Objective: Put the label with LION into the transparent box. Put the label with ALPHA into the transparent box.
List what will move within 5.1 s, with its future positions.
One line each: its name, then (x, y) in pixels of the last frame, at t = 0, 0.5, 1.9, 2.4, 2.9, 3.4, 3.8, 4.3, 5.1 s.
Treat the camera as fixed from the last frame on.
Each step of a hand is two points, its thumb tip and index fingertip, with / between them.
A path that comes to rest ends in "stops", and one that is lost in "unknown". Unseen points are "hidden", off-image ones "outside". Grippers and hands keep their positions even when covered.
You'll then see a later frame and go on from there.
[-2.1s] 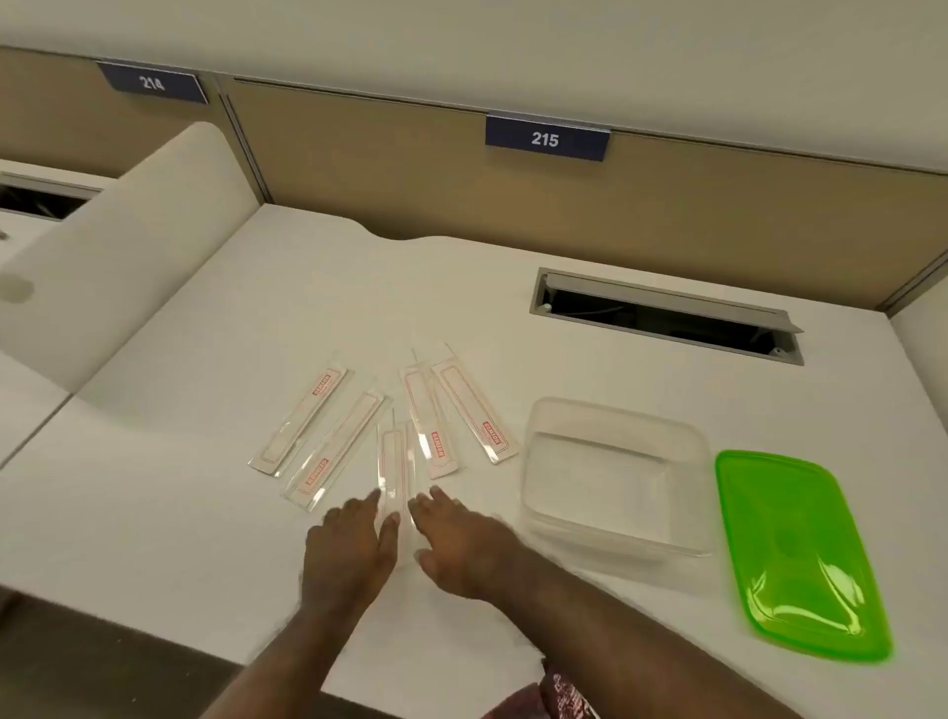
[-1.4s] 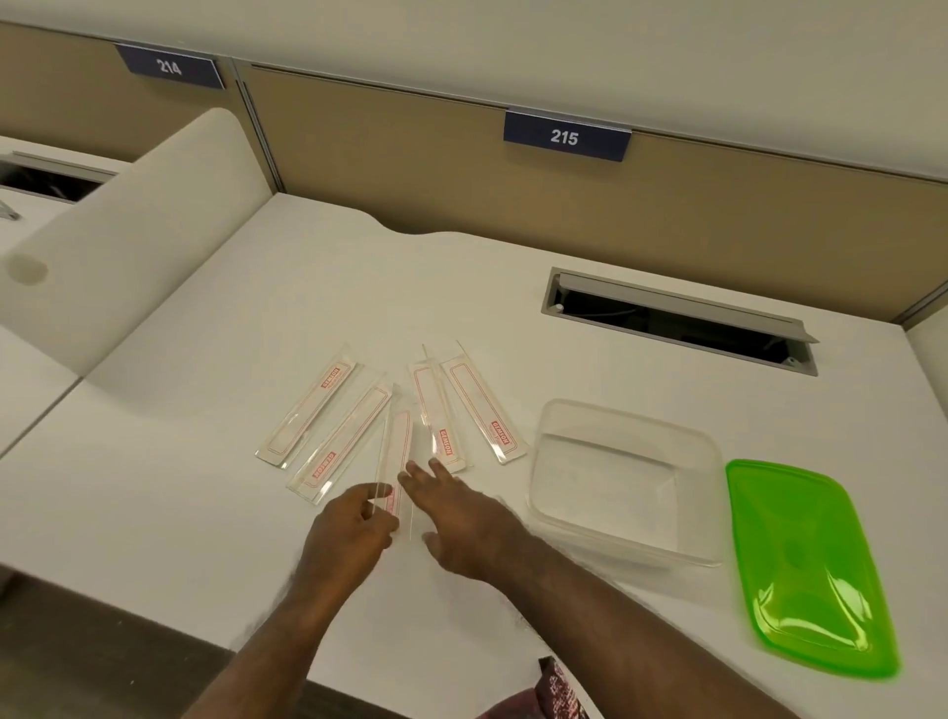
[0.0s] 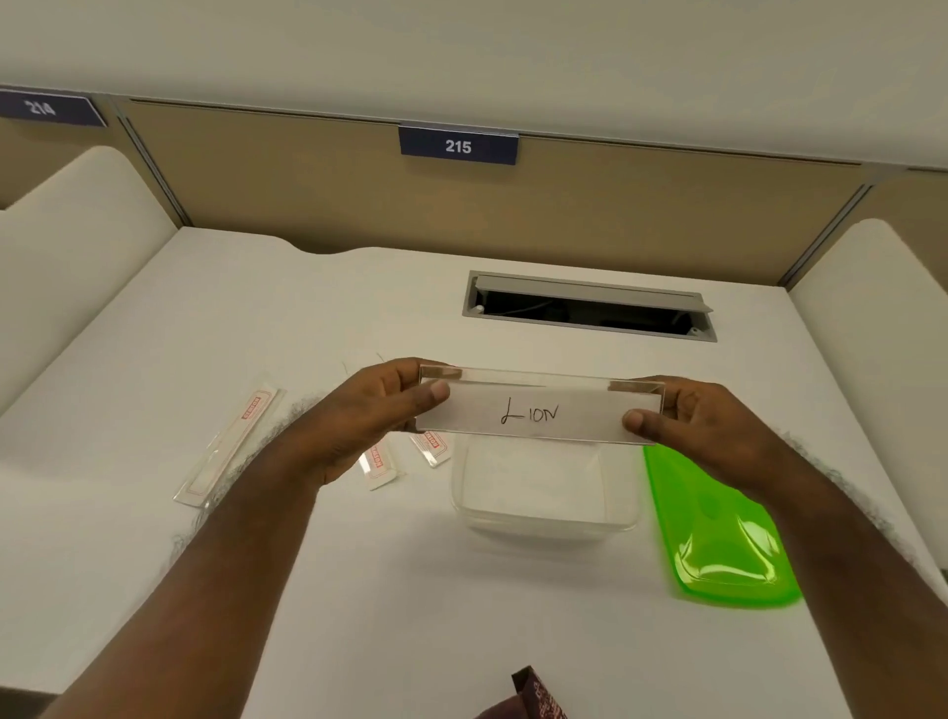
clear label holder marked LION: (539, 408) (577, 406) (547, 462) stops
clear label holder marked ALPHA: (372, 452) (372, 452) (372, 452) (372, 452) (372, 452) (353, 416) (341, 413) (350, 404) (493, 426)
left hand: (440, 384)/(459, 375) (485, 380)/(491, 370) (477, 450)/(488, 452) (477, 450)/(483, 440) (396, 418)/(381, 408) (380, 454)/(385, 469) (361, 442)/(357, 457) (320, 413)/(329, 425) (402, 387)/(422, 393)
right hand: (627, 422)/(615, 395) (669, 414)/(654, 392) (610, 463)/(603, 453) (573, 450)/(594, 438) (476, 410)/(477, 406) (401, 472)/(388, 449) (404, 466)/(354, 436) (395, 424)/(367, 376) (570, 428)/(560, 403)

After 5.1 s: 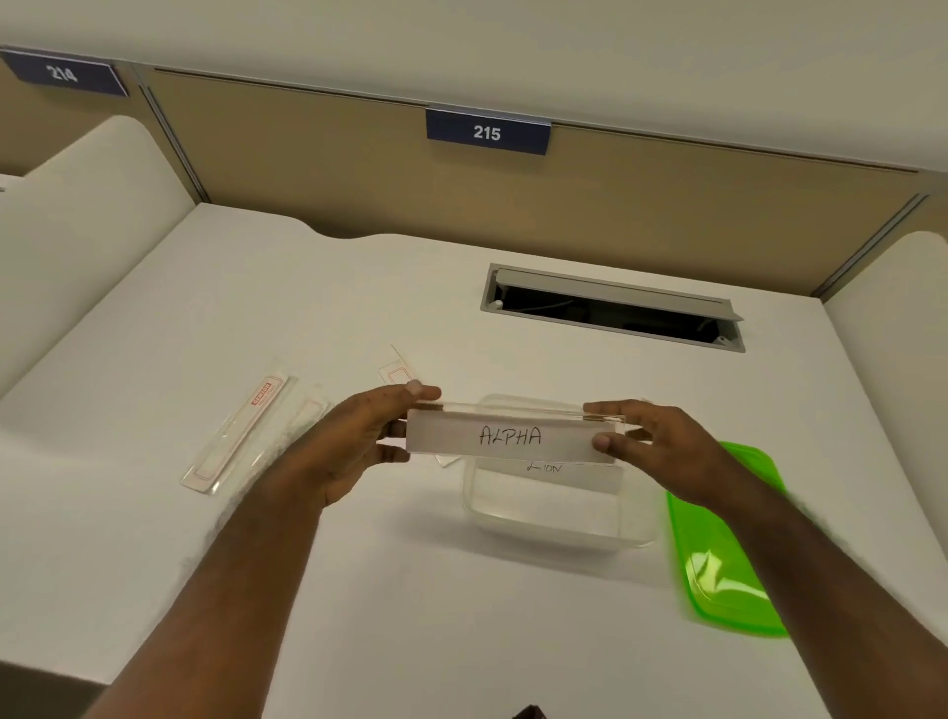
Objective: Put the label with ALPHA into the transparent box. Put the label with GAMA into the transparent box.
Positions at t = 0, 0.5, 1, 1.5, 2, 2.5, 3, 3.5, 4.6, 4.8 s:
clear label holder marked ALPHA: (512, 434) (579, 462) (575, 492) (557, 506) (546, 511) stops
clear label holder marked GAMA: (403, 374) (403, 374) (403, 374) (403, 374) (403, 374) (403, 374) (404, 385) (397, 381) (442, 395) (456, 404)
left hand: (418, 388)/(439, 394) (505, 444)/(503, 422) (512, 474)/(506, 448) (482, 474)/(484, 474) (524, 467)/(507, 457) (413, 391)/(411, 374) (425, 423)/(432, 417) (430, 413)/(439, 411) (402, 401)/(419, 395) (395, 401)/(420, 396)
right hand: (594, 441)/(583, 413) (661, 469)/(651, 452) (632, 494)/(634, 477) (616, 504)/(623, 488) (579, 489)/(600, 469) (498, 410)/(501, 396) (442, 425)/(452, 421) (436, 423)/(422, 385) (507, 395)/(488, 343) (525, 404)/(512, 352)

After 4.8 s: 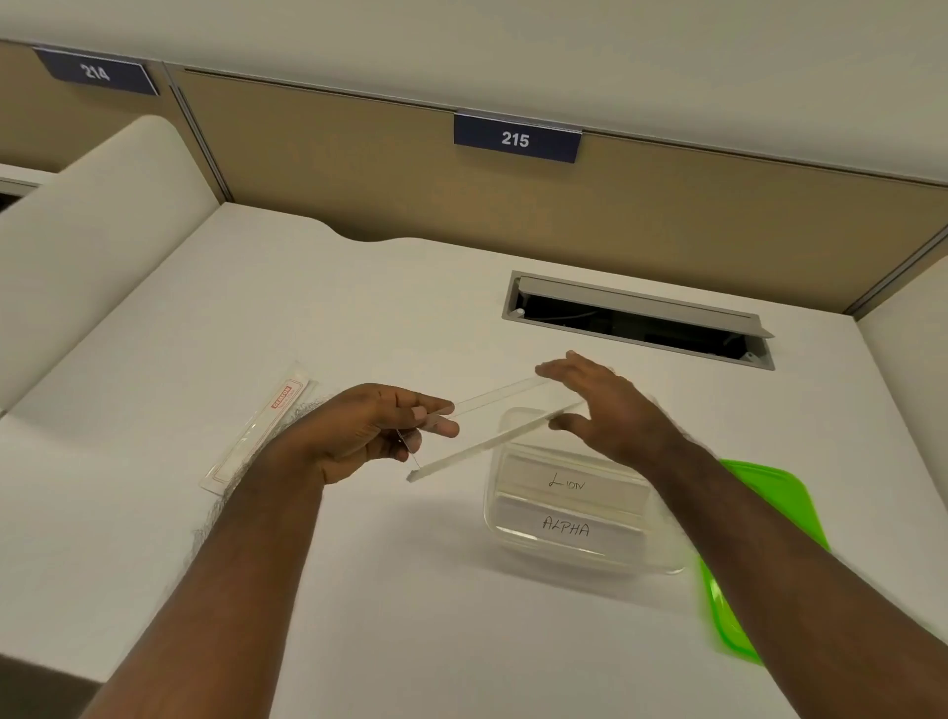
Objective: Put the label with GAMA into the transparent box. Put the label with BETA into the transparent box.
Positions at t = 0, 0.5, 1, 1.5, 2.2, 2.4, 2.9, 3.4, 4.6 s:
clear label holder marked GAMA: (490, 424) (562, 435) (610, 451) (599, 509) (579, 531) stops
clear label holder marked BETA: (305, 461) (305, 461) (305, 461) (305, 461) (305, 461) (305, 461) (305, 461) (305, 461) (378, 430)
left hand: (422, 414)/(447, 409) (476, 417)/(483, 402) (515, 420)/(521, 412) (523, 488)/(522, 460) (504, 493)/(505, 487) (539, 484)/(529, 470) (390, 443)/(394, 414) (265, 500)/(252, 473) (321, 437)/(338, 445)
right hand: (552, 421)/(540, 366) (633, 450)/(621, 423) (690, 462)/(673, 451) (646, 519)/(650, 496) (628, 534)/(639, 509) (605, 516)/(625, 489) (495, 432)/(495, 392) (355, 468)/(345, 417) (453, 414)/(426, 368)

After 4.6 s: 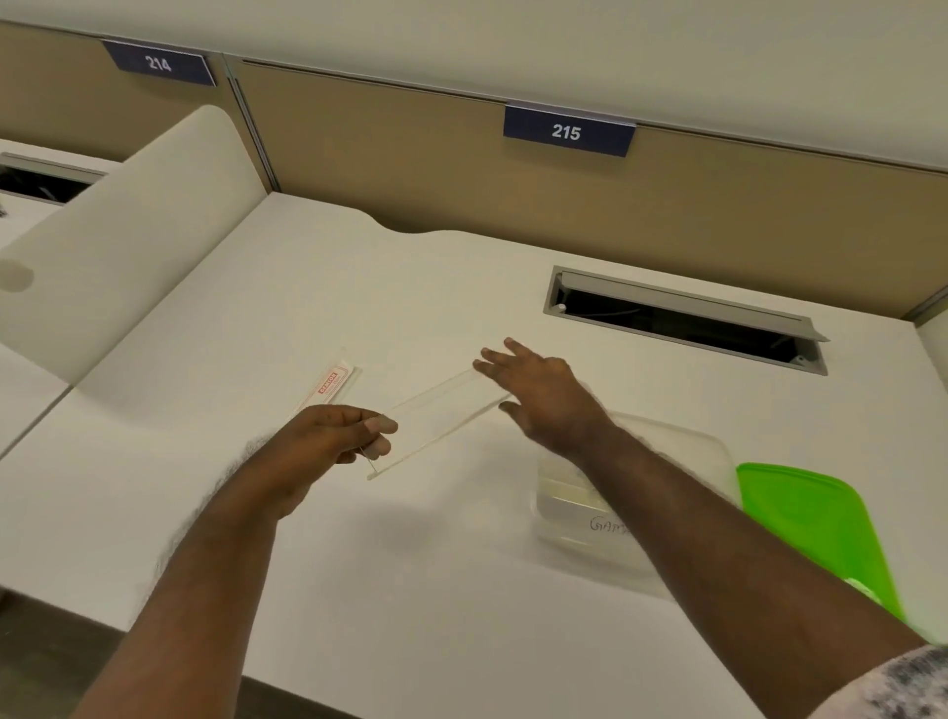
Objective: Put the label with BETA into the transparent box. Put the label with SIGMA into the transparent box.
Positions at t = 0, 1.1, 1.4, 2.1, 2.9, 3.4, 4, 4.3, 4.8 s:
clear label holder marked BETA: (437, 417) (673, 439) (657, 466) (630, 482) (609, 479) stops
clear label holder marked SIGMA: (326, 391) (326, 391) (326, 391) (326, 391) (326, 391) (326, 391) (308, 408) (338, 393) (438, 408)
left hand: (379, 422)/(395, 430) (580, 403)/(586, 405) (584, 437)/(581, 423) (556, 448)/(557, 446) (489, 409)/(485, 359) (315, 458)/(284, 413) (275, 447)/(280, 446) (308, 425)/(320, 421) (375, 404)/(394, 404)
right hand: (502, 405)/(478, 358) (760, 447)/(732, 437) (721, 473)/(717, 449) (693, 489)/(697, 495) (577, 398)/(568, 372) (398, 428)/(392, 382) (344, 448)/(333, 402) (390, 417)/(357, 371) (495, 405)/(479, 352)

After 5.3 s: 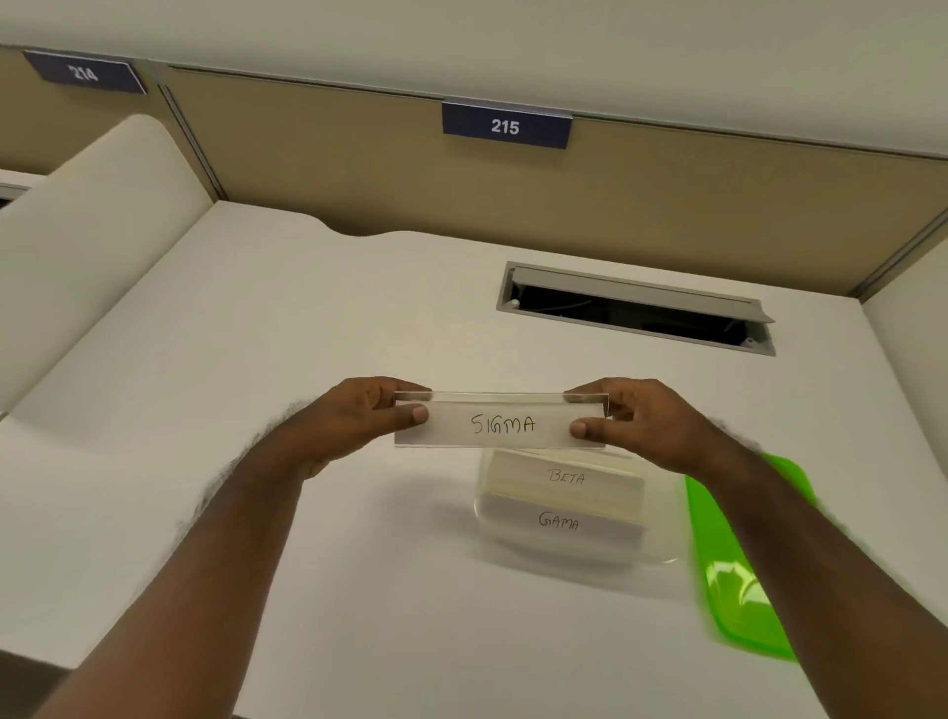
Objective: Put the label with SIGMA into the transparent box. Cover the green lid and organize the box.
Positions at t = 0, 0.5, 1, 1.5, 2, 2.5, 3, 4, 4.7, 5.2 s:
clear label holder marked SIGMA: (502, 421) (586, 459) (580, 472) (574, 477) (574, 476) (574, 476) (574, 476) hidden hidden hidden
green plastic lid: (755, 556) (755, 556) (755, 556) (755, 556) (755, 556) (755, 556) (763, 554) (639, 471) (573, 473) (572, 472)
left hand: (425, 409)/(433, 397) (516, 438)/(515, 424) (521, 449)/(509, 435) (504, 446)/(506, 445) (643, 475)/(637, 445) (725, 622)/(728, 615) (719, 678)/(715, 650) (560, 492)/(561, 501) (480, 489)/(472, 484) (503, 403)/(501, 425)
right hand: (574, 429)/(564, 401) (652, 469)/(651, 444) (629, 484)/(640, 464) (640, 482)/(637, 470) (736, 468)/(743, 441) (827, 616)/(848, 592) (862, 614)/(850, 616) (739, 491)/(737, 466) (661, 476)/(671, 458) (661, 473)/(672, 452)

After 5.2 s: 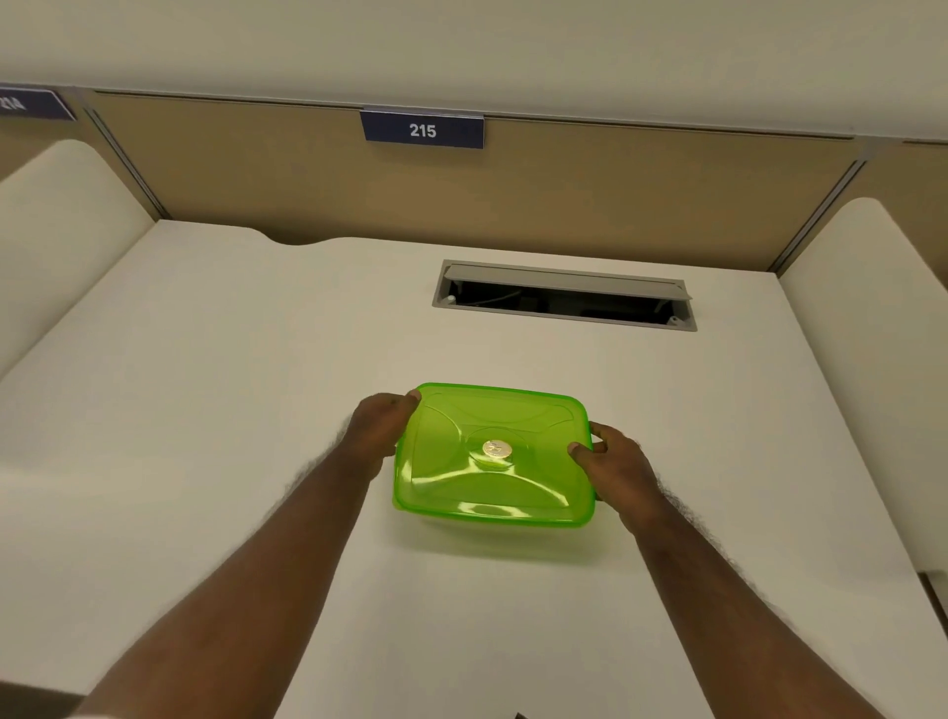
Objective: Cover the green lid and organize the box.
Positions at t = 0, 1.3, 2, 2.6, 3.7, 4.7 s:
transparent plastic box: (495, 467) (495, 467) (494, 466) (494, 468) (496, 468) (686, 411)
green plastic lid: (496, 452) (495, 450) (496, 452) (495, 451) (495, 452) (684, 395)
left hand: (418, 390)/(418, 411) (419, 391)/(414, 405) (411, 386)/(410, 404) (404, 482)/(407, 496) (504, 515)/(508, 530) (636, 436)/(627, 418)
right hand: (569, 444)/(585, 425) (568, 392)/(574, 417) (588, 401)/(572, 424) (577, 505)/(578, 505) (569, 407)/(572, 420) (750, 458)/(747, 454)

